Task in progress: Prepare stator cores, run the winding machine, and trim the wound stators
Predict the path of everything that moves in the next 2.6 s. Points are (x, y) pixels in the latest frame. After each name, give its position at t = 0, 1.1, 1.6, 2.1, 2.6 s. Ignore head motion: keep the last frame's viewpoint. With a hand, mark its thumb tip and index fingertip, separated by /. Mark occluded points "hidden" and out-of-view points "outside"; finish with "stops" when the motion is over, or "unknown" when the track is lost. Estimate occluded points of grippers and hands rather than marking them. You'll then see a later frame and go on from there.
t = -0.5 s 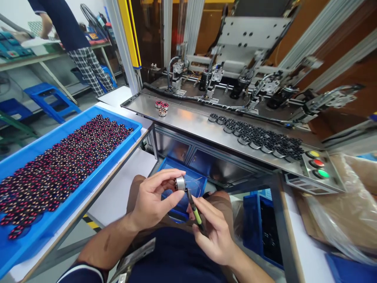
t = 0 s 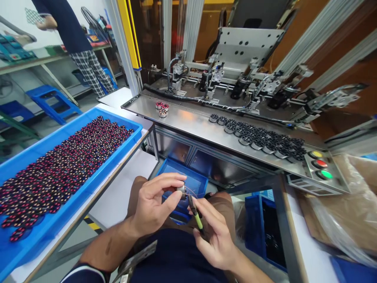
green-handled cutting pliers: (197, 217) (198, 215) (202, 204) (216, 231) (205, 226)
left hand: (178, 191)/(184, 185) (181, 200)/(188, 193) (181, 201)/(186, 191) (180, 198)/(189, 189) (177, 200)/(180, 183)
right hand: (198, 225)/(190, 198) (198, 222)/(192, 194) (198, 216)/(192, 192) (218, 252)/(208, 212) (211, 256)/(198, 214)

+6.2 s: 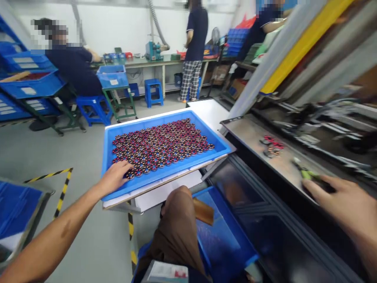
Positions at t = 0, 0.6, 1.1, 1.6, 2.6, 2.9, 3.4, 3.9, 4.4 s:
copper-wound stator: (271, 152) (271, 152) (271, 147) (273, 217) outside outside outside outside outside
left hand: (127, 178)/(134, 170) (291, 147)/(283, 141) (280, 154)/(279, 136) (283, 231)/(286, 202) outside/(359, 271) outside outside outside outside

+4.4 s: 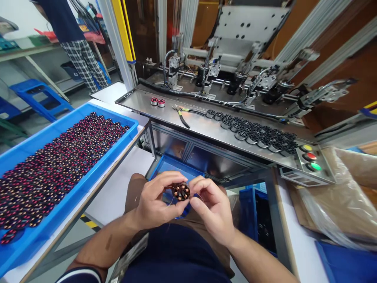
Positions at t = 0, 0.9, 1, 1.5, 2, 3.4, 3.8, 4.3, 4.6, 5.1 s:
copper-wound stator: (181, 192) (174, 186) (174, 185) (178, 189) (178, 190) (189, 189) (191, 182) (192, 185) (194, 194) (193, 188)
left hand: (187, 199)/(186, 179) (180, 194)/(178, 174) (181, 195)/(179, 175) (181, 196)/(185, 178) (180, 198)/(185, 180) (199, 203)/(188, 175) (186, 191)/(194, 178) (176, 196)/(181, 179) (184, 193)/(192, 186) (195, 203)/(189, 181)
right hand: (192, 194)/(195, 197) (188, 191)/(188, 190) (190, 190)/(190, 197) (195, 191)/(194, 198) (192, 196)/(189, 201) (204, 189)/(199, 193) (204, 184)/(200, 190) (207, 182)/(203, 191) (208, 193)/(204, 197) (204, 181)/(202, 196)

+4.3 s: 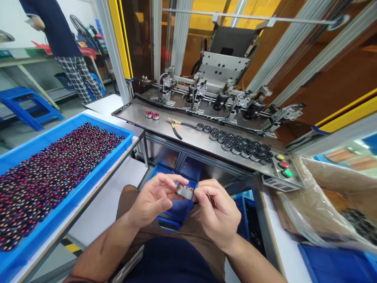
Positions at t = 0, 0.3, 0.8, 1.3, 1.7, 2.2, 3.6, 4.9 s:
copper-wound stator: (185, 192) (186, 200) (185, 195) (184, 196) (185, 206) (190, 203) (184, 189) (183, 181)
left hand: (170, 202)/(175, 187) (177, 199)/(185, 193) (187, 209)/(182, 188) (186, 208)/(183, 188) (177, 212)/(181, 191) (189, 209)/(189, 197) (182, 197)/(193, 191) (182, 192)/(180, 176)
right hand: (198, 189)/(194, 197) (199, 199)/(195, 203) (195, 188)/(194, 202) (190, 188)/(189, 202) (196, 200)/(193, 208) (197, 210)/(203, 188) (200, 184)/(199, 194) (189, 192)/(190, 207)

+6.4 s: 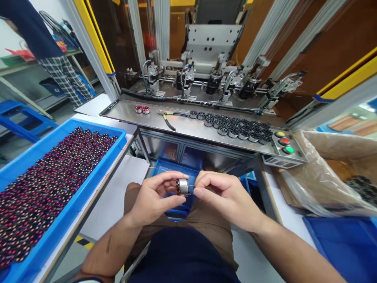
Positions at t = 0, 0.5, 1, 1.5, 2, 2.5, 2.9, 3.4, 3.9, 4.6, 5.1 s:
green-handled cutting pliers: (168, 119) (168, 119) (168, 119) (167, 117) (191, 145) (187, 205) (187, 206) (187, 206) (184, 206) (184, 203) (196, 197)
copper-wound stator: (183, 186) (186, 193) (169, 194) (141, 178) (146, 177) (166, 180) (165, 181) (164, 182) (165, 187) (167, 188) (165, 186)
left hand: (186, 199)/(184, 176) (187, 199)/(196, 185) (168, 202)/(172, 186) (145, 183)/(142, 167) (151, 184)/(148, 168) (170, 188)/(168, 171) (170, 190)/(167, 172) (163, 183)/(163, 176) (165, 187)/(166, 181) (167, 192)/(168, 185) (167, 193)/(163, 173)
right hand: (192, 188)/(200, 200) (207, 202)/(207, 185) (182, 166)/(188, 169) (165, 125)/(167, 115) (187, 150)/(180, 141) (183, 215)/(176, 188) (184, 213)/(176, 191) (185, 210)/(177, 188) (185, 211)/(174, 188) (184, 209)/(174, 187) (194, 206)/(187, 182)

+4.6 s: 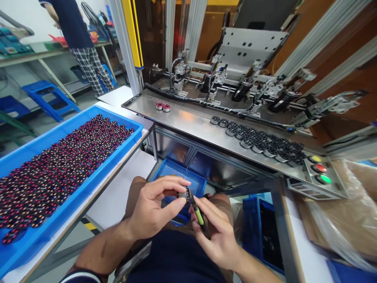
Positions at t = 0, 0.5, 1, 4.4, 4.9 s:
green-handled cutting pliers: (197, 213) (212, 210) (210, 229) (179, 118) (184, 112)
left hand: (183, 199)/(186, 192) (182, 199)/(184, 178) (180, 196)/(185, 183) (35, 185)/(38, 176) (150, 107)/(149, 105)
right hand: (196, 219)/(190, 194) (206, 218)/(204, 192) (216, 251)/(209, 212) (177, 117)/(179, 120) (182, 116)/(185, 113)

